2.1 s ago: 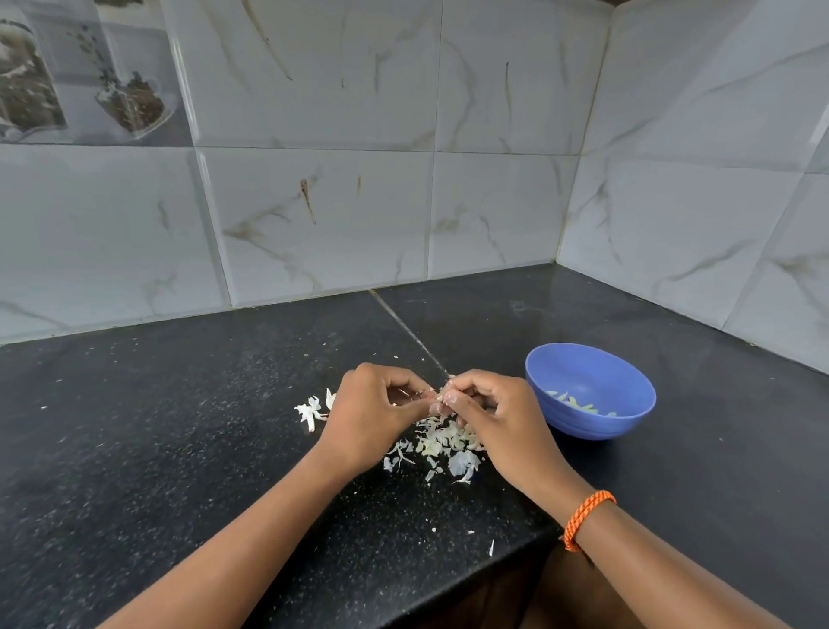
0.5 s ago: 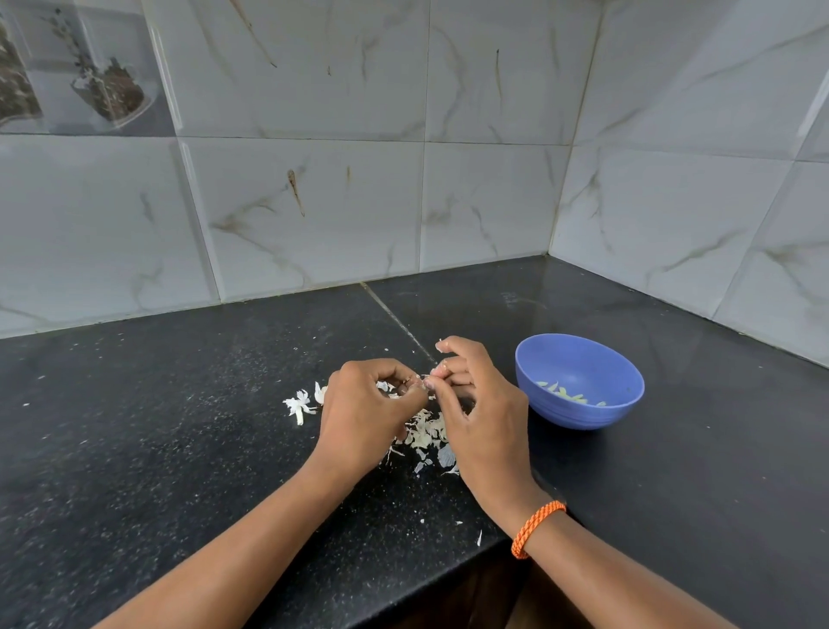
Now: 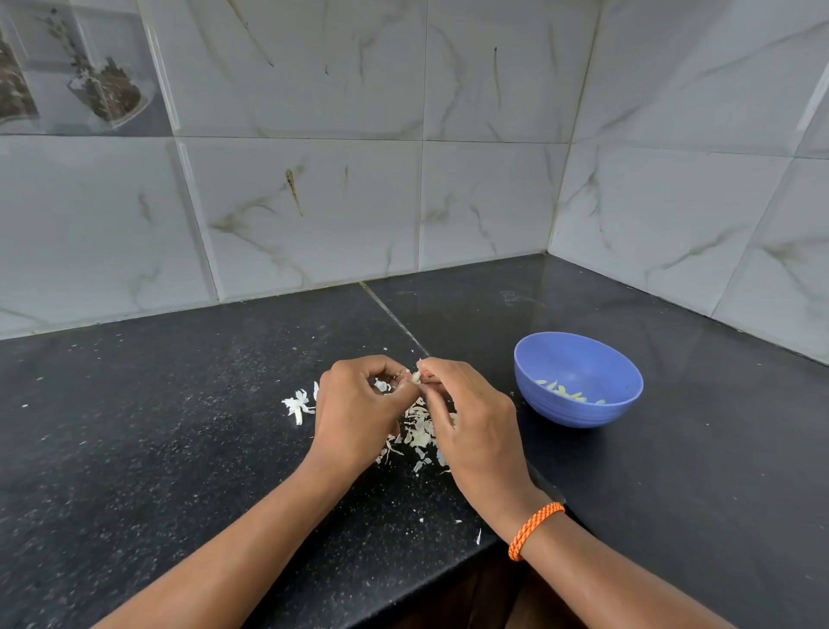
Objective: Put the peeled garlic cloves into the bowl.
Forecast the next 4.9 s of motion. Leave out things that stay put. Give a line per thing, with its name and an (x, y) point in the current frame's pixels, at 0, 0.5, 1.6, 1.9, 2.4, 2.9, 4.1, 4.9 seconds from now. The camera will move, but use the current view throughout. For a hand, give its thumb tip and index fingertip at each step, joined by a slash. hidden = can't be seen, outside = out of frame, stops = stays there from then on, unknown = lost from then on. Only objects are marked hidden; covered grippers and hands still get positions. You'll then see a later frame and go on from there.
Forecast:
small garlic clove: (416, 377) (416, 380) (432, 371) (429, 376) (431, 380) (429, 383) (439, 375) (413, 387)
left hand: (413, 378)/(413, 391) (417, 379)/(419, 393) (397, 362)/(404, 388) (400, 373)/(404, 378) (414, 378)/(419, 378) (422, 383)/(426, 381) (413, 374)/(412, 365) (406, 371)/(405, 363)
right hand: (429, 389)/(425, 362) (426, 389)/(422, 366) (445, 367)/(455, 344) (441, 375)/(447, 351) (441, 376)/(447, 352) (437, 380)/(443, 355) (443, 371)/(452, 360) (432, 389)/(438, 347)

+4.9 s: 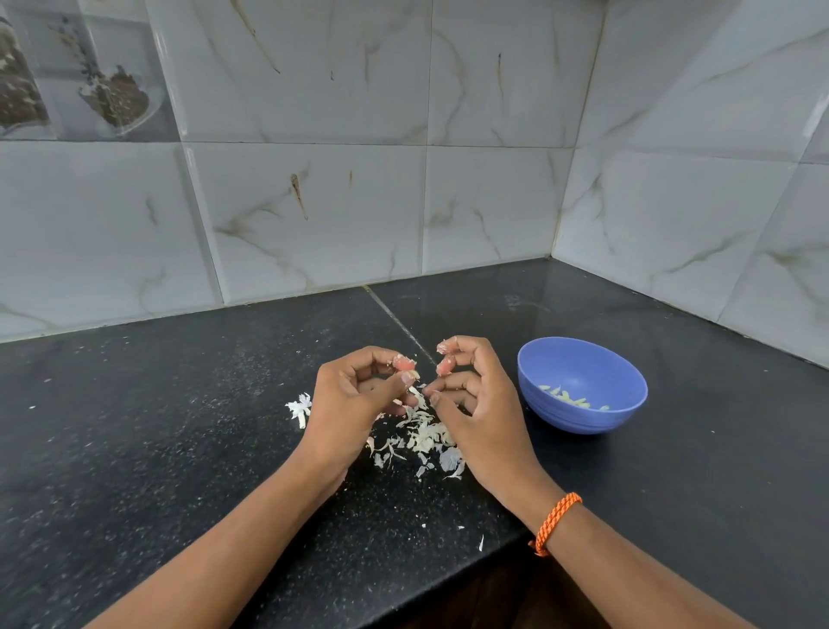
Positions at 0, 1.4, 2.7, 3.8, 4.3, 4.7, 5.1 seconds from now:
pile of garlic skins: (424, 437) (424, 437) (424, 437) (424, 437) (414, 441) (411, 439) (399, 428)
left hand: (409, 376)/(408, 368) (417, 385)/(412, 378) (369, 380)/(386, 381) (333, 394)/(362, 394) (410, 450)/(417, 416) (389, 425)/(402, 427) (382, 392)/(397, 394)
right hand: (435, 394)/(441, 352) (418, 383)/(439, 338) (480, 355)/(466, 347) (431, 392)/(392, 391) (441, 415)/(437, 422) (434, 437)/(428, 426) (423, 385)/(418, 399)

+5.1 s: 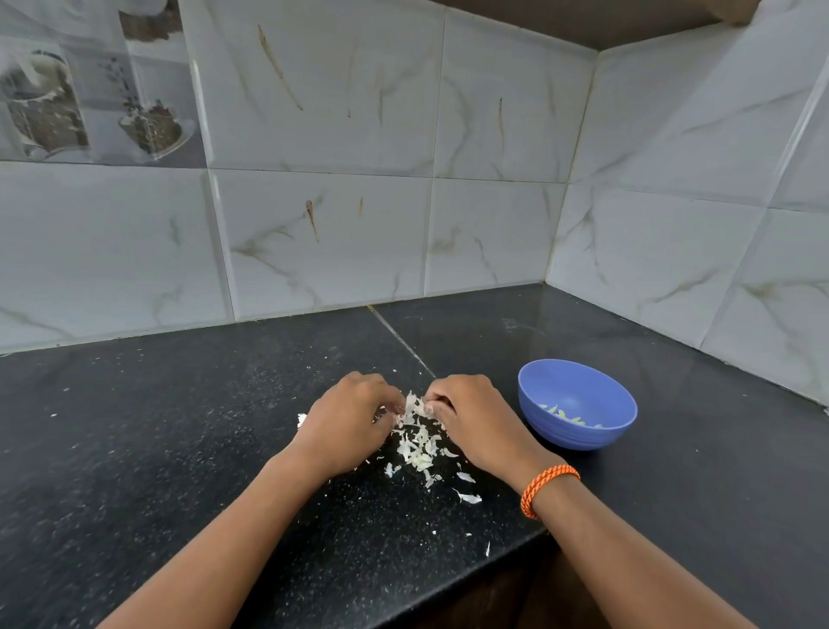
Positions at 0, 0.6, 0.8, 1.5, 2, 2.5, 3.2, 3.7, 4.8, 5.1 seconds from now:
small garlic clove: hidden hidden hidden (411, 393) (413, 391) (410, 384) (416, 375) stops
left hand: (393, 407)/(407, 409) (407, 409)/(407, 408) (400, 391)/(403, 401) (408, 388)/(407, 390) (406, 382)/(408, 390) (399, 383)/(409, 393) (403, 388)/(405, 400) (413, 375)/(417, 394) (413, 384)/(418, 377) (414, 377)/(419, 378)
right hand: (431, 401)/(427, 414) (436, 399)/(423, 409) (422, 415)/(420, 417) (422, 395)/(414, 391) (412, 396)/(417, 388) (413, 396)/(404, 369) (417, 377)/(425, 358) (428, 379)/(425, 371) stops

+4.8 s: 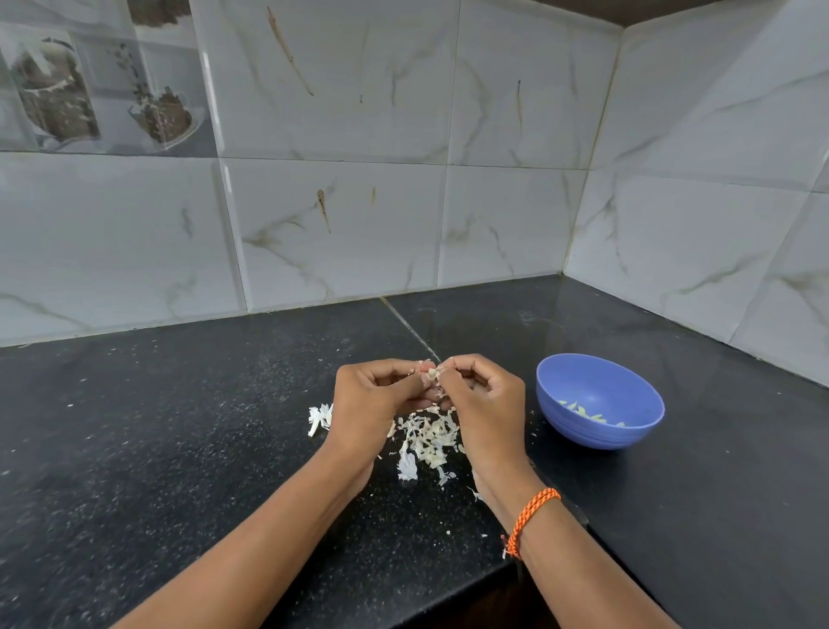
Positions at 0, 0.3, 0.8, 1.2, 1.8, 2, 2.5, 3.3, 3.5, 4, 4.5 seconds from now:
left hand: (427, 378)/(432, 371) (428, 371)/(433, 372) (425, 383)/(425, 373) (429, 378)/(430, 373) (425, 377)/(429, 371) (427, 377)/(431, 372) (416, 375)/(422, 377) (422, 388)/(421, 381) (422, 387)/(421, 382) (435, 391)/(435, 376) (430, 392)/(436, 398)
right hand: (443, 374)/(438, 374) (441, 374)/(436, 370) (452, 369)/(446, 376) (440, 373)/(441, 355) (447, 365)/(445, 347) (452, 372)/(451, 348) (439, 397)/(443, 396) (437, 391)/(456, 405) (464, 394)/(435, 385) (443, 379)/(440, 377) (436, 386)/(448, 399)

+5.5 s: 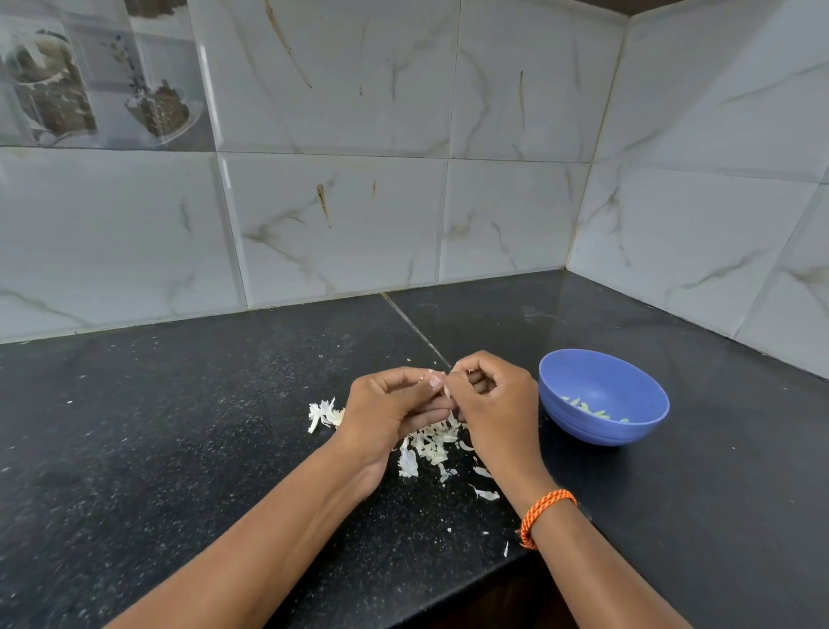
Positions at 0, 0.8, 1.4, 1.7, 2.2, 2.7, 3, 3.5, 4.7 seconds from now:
small garlic clove: (443, 384) (429, 380) (429, 373) (430, 371) (427, 372) (427, 375) (423, 372) (430, 373) (565, 383)
left hand: (436, 385)/(442, 384) (426, 388)/(421, 377) (425, 380)/(424, 374) (425, 372)/(430, 373) (425, 376)/(435, 384) (424, 377)/(434, 384) (420, 376)/(432, 384) (421, 373)/(431, 380) (411, 378)/(422, 387)
right hand: (451, 373)/(450, 385) (437, 386)/(431, 378) (445, 373)/(434, 374) (445, 371)/(438, 371) (437, 378)/(435, 378) (436, 383)/(434, 384) (432, 377)/(428, 378) (440, 376)/(433, 353) (582, 355)/(555, 360)

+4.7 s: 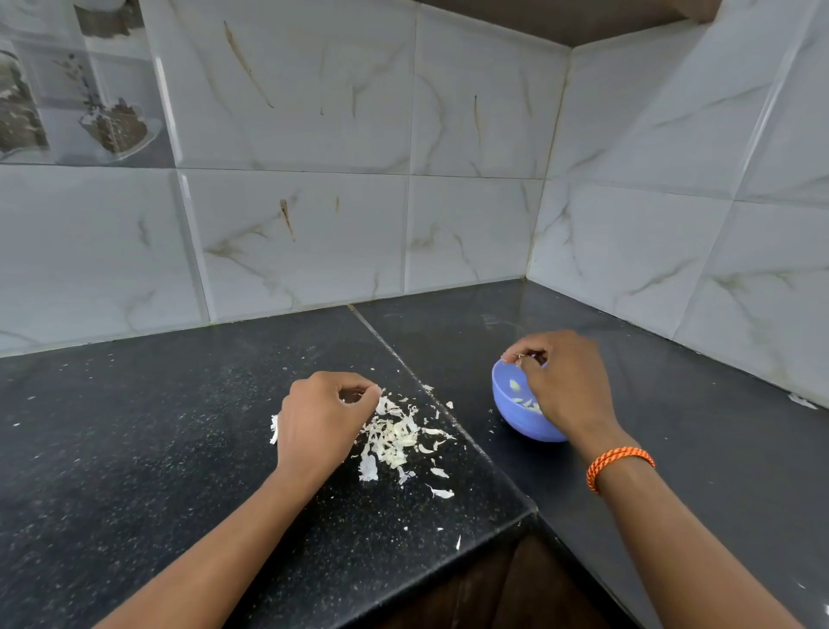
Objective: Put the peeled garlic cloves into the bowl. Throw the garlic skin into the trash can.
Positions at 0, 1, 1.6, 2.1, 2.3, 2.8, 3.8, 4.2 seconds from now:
pile of garlic skins: (394, 437) (369, 436) (368, 414) (339, 443) (324, 452) (315, 483) (202, 481) outside
left hand: (371, 386)/(381, 394) (339, 366)/(344, 364) (335, 371)/(356, 372) (307, 392)/(321, 378) (298, 405)/(313, 388) (283, 420)/(301, 408) (169, 457)/(215, 438) outside
right hand: (529, 358)/(504, 364) (371, 390)/(373, 370) (398, 403)/(399, 393) (343, 407)/(331, 395) (323, 417)/(313, 404) (308, 476)/(306, 453) (213, 452)/(184, 477) outside

